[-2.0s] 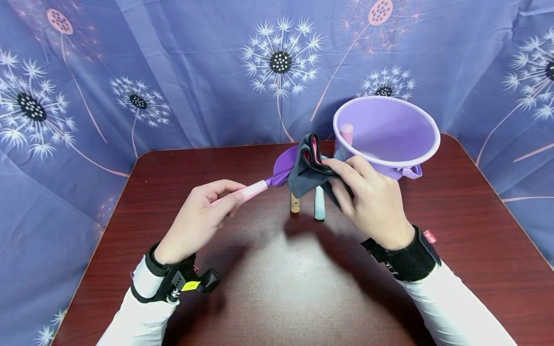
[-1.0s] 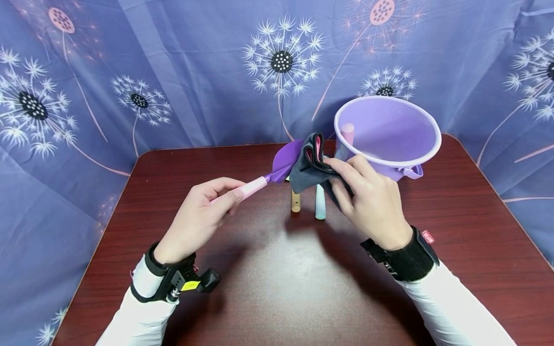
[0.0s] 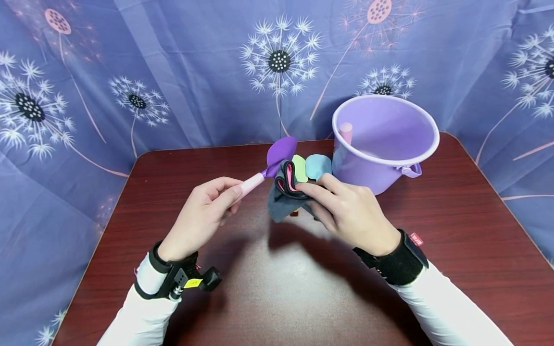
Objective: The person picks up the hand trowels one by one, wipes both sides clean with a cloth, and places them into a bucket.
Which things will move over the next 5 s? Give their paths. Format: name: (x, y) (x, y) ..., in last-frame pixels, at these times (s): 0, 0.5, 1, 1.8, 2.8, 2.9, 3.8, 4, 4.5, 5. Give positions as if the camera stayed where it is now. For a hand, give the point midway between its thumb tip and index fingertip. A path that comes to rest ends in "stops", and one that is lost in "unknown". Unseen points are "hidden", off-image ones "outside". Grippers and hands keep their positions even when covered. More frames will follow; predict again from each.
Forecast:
purple trowel with pink handle: (265, 174) (263, 173) (264, 168) (295, 134) (366, 113) (369, 121) hidden hidden hidden (353, 139)
folded gray and pink cloth: (288, 192) (288, 198) (293, 206) (301, 219) (300, 229) stops
left hand: (247, 191) (245, 189) (246, 183) (282, 144) (359, 117) (363, 124) (368, 132) (366, 133) (368, 139) (361, 116)
right hand: (307, 194) (307, 196) (310, 203) (316, 214) (318, 223) (318, 224) (317, 229) (317, 229) (316, 228) (319, 224)

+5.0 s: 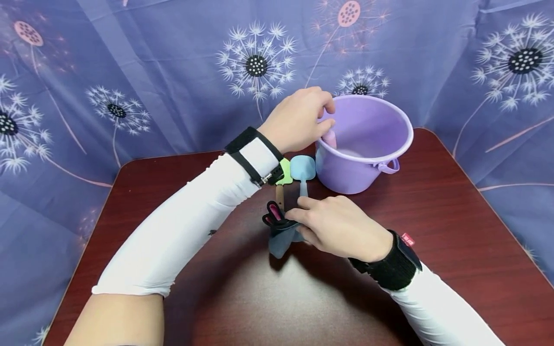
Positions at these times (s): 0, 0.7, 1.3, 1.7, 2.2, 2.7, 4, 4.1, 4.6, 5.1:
folded gray and pink cloth: (280, 230) (289, 221) (290, 219) (289, 220) (289, 220) (289, 220) (274, 176) (273, 175) (265, 180) (269, 178)
green trowel with wooden handle: (280, 184) (280, 184) (280, 184) (274, 183) (272, 182) (263, 178) (158, 175) (145, 179) (114, 192) (108, 195)
left hand: (335, 117) (277, 134) (274, 183) (284, 192) (280, 190) (272, 186) (233, 181) (234, 181) (238, 188) (243, 192)
right hand: (299, 223) (304, 216) (306, 214) (305, 215) (306, 216) (305, 214) (297, 177) (297, 176) (289, 181) (292, 176)

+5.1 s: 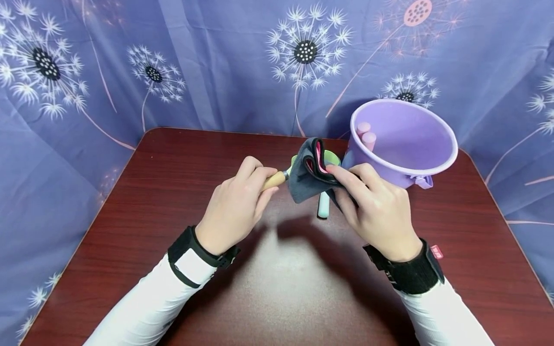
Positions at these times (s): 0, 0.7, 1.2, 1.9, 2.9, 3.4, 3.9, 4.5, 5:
folded gray and pink cloth: (313, 172) (334, 158) (342, 152) (325, 160) (313, 171) (324, 165) (338, 155) (338, 154) (317, 167)
right hand: (338, 174) (356, 163) (367, 159) (348, 168) (334, 177) (346, 170) (362, 161) (360, 162) (339, 174)

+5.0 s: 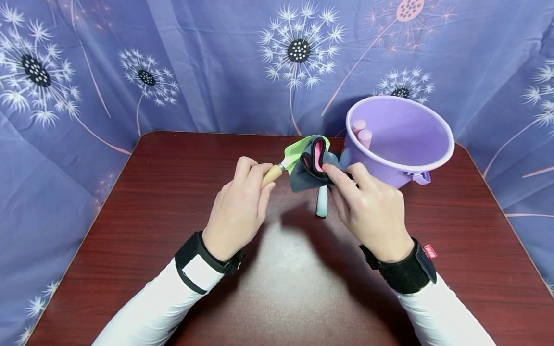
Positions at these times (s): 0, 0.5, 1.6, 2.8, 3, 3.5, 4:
folded gray and pink cloth: (313, 166) (305, 174) (316, 167) (332, 156) (327, 158) (315, 168) (311, 171)
green trowel with wooden handle: (287, 163) (287, 164) (284, 159) (289, 167) (293, 170) (293, 173) (288, 180)
left hand: (276, 176) (278, 177) (272, 173) (277, 180) (279, 182) (284, 186) (285, 187)
right hand: (334, 173) (325, 179) (337, 171) (353, 162) (349, 164) (337, 173) (333, 175)

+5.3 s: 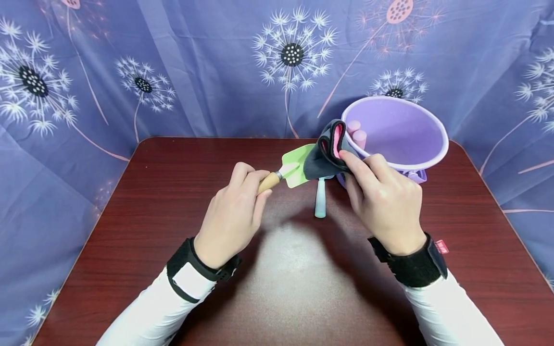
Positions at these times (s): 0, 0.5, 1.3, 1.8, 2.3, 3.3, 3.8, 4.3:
folded gray and pink cloth: (328, 154) (330, 152) (307, 169) (299, 179) (296, 184) (321, 158) (330, 153) (324, 156)
green trowel with wooden handle: (285, 171) (283, 169) (276, 165) (267, 158) (267, 160) (284, 172) stops
left hand: (273, 184) (271, 183) (265, 178) (257, 171) (259, 171) (271, 184) stops
right hand: (351, 160) (353, 158) (328, 177) (325, 184) (321, 189) (346, 164) (352, 158) (346, 163)

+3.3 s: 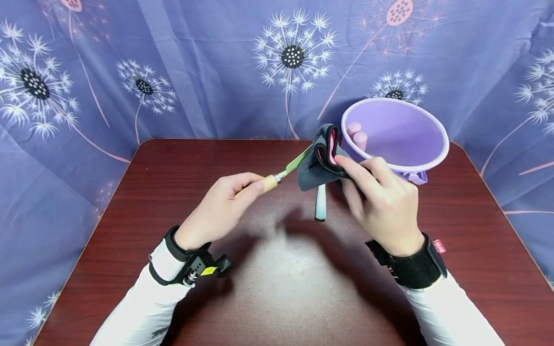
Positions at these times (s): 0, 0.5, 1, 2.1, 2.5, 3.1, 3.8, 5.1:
folded gray and pink cloth: (322, 160) (330, 154) (324, 158) (298, 183) (299, 186) (316, 167) (330, 156) (299, 180)
green trowel with wooden handle: (285, 173) (284, 172) (282, 171) (281, 168) (281, 170) (281, 175) (281, 175) (274, 163)
right hand: (346, 165) (353, 159) (347, 165) (323, 188) (322, 188) (341, 171) (352, 161) (320, 185)

